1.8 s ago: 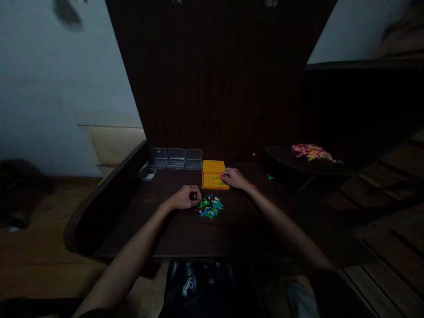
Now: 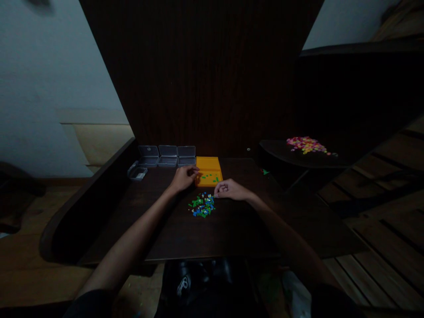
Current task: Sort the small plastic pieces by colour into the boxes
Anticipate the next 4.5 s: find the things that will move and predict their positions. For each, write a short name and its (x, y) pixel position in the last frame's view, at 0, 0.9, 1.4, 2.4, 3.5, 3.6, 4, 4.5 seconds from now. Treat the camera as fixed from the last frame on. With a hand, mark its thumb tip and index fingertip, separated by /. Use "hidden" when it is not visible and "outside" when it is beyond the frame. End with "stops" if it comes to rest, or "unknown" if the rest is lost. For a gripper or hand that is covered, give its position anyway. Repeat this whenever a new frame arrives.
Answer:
small green plastic piece: hidden hidden hidden (193, 202) (192, 190) (192, 186) (201, 180) (205, 182)
small green plastic piece: hidden hidden (203, 215) (206, 214) (211, 175) (212, 174) (215, 175) (216, 175)
left hand: (196, 174)/(199, 172) (193, 201)/(194, 200) (196, 204)/(193, 203) (190, 204)/(191, 203) (190, 191)/(190, 191) (190, 188)/(190, 188) (199, 180)/(199, 182) (202, 181)/(204, 182)
right hand: (214, 198)/(216, 197) (213, 176)/(212, 177) (207, 221)/(204, 220) (208, 220)/(207, 217) (212, 177)/(210, 176) (214, 176)/(212, 175) (216, 176)/(214, 177) (218, 174)/(215, 173)

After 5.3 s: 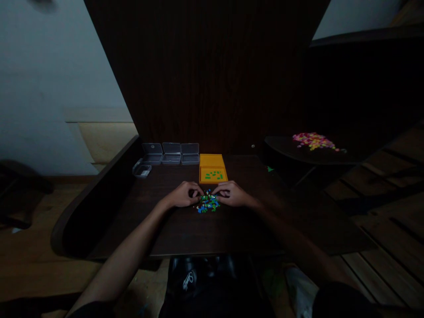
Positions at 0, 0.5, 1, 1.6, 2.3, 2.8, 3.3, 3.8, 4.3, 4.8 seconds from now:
small green plastic piece: hidden hidden hidden (206, 190) (204, 186) (203, 181) (202, 179) (214, 174) (214, 175) (218, 176)
left hand: (200, 198)/(203, 198) (202, 198)/(208, 199) (207, 197)/(209, 199) (206, 191)/(207, 193) (203, 186)/(204, 189) (202, 180)/(203, 183) (201, 179)/(203, 181) (194, 169)/(200, 178) (197, 174)/(196, 174) (196, 176)/(194, 175)
right hand: (216, 198)/(212, 196) (214, 204)/(212, 203) (214, 193)/(214, 195) (215, 175)/(215, 177) (218, 175)/(217, 175) (205, 185)/(206, 180) (205, 182)/(202, 180) (216, 174)/(215, 174) (215, 177)/(214, 177) (219, 178)/(218, 178)

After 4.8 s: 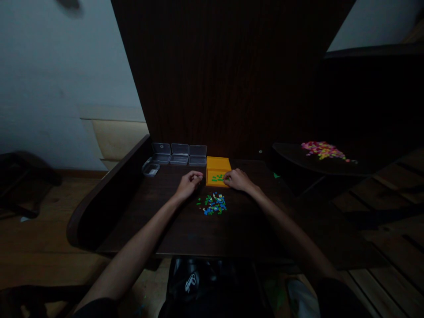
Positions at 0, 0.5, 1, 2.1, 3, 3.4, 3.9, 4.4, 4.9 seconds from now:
small green plastic piece: hidden hidden hidden hidden hidden (215, 194) (223, 181) (229, 175) (227, 174)
left hand: (204, 177)/(202, 177) (203, 179)/(203, 179) (205, 194)/(208, 192) (204, 198)/(207, 200) (205, 198)/(209, 197) (204, 198)/(208, 198) (207, 198)/(208, 198) (208, 195)/(208, 196) (209, 194)/(209, 194)
right hand: (226, 181)/(224, 181) (226, 179)/(224, 179) (215, 198)/(211, 196) (217, 198)/(213, 198) (216, 196)/(213, 196) (217, 197)/(213, 196) (224, 182)/(221, 183) (231, 176)/(229, 176) (231, 177)/(227, 174)

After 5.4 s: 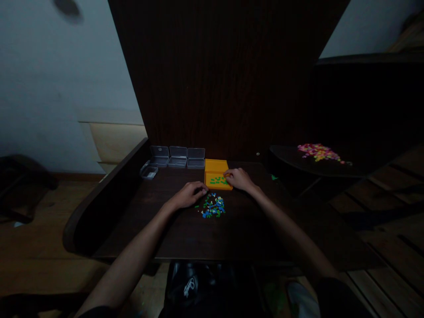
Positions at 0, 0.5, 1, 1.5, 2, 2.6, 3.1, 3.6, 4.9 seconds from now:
small green plastic piece: (207, 189) (208, 187) (208, 187) (212, 178) (211, 177) hidden hidden hidden hidden
right hand: (228, 178)/(223, 175) (210, 191)/(207, 189) (210, 191)/(207, 189) (212, 180)/(210, 179) (212, 179)/(209, 178) (212, 200)/(208, 198) stops

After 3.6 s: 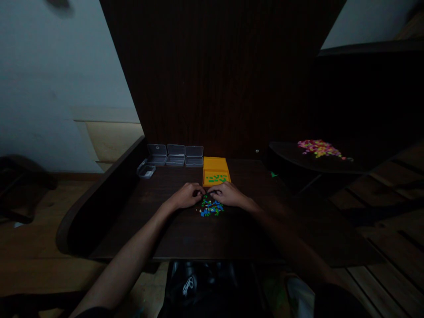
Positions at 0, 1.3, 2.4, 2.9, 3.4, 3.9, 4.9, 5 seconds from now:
small green plastic piece: hidden hidden hidden hidden hidden (208, 195) (211, 189) (214, 183)
right hand: (213, 196)/(207, 193) (211, 198)/(207, 196) (211, 199)/(206, 197) (208, 199)/(205, 197) (208, 199)/(205, 197) (210, 198)/(207, 197) (213, 192)/(210, 193) (215, 185)/(213, 186)

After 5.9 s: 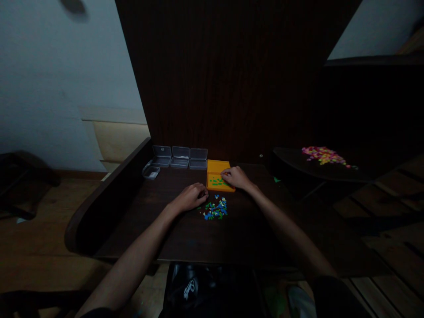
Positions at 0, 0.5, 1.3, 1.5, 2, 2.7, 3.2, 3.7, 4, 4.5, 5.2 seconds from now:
left hand: (206, 197)/(207, 197) (208, 188)/(208, 189) (215, 176)/(215, 178) (215, 177)/(215, 178) (211, 173)/(213, 174) (211, 205)/(215, 207) stops
right hand: (224, 176)/(221, 176) (239, 178)/(234, 179) (236, 181)/(232, 181) (236, 181)/(232, 181) (235, 182)/(232, 182) (227, 208)/(220, 207) stops

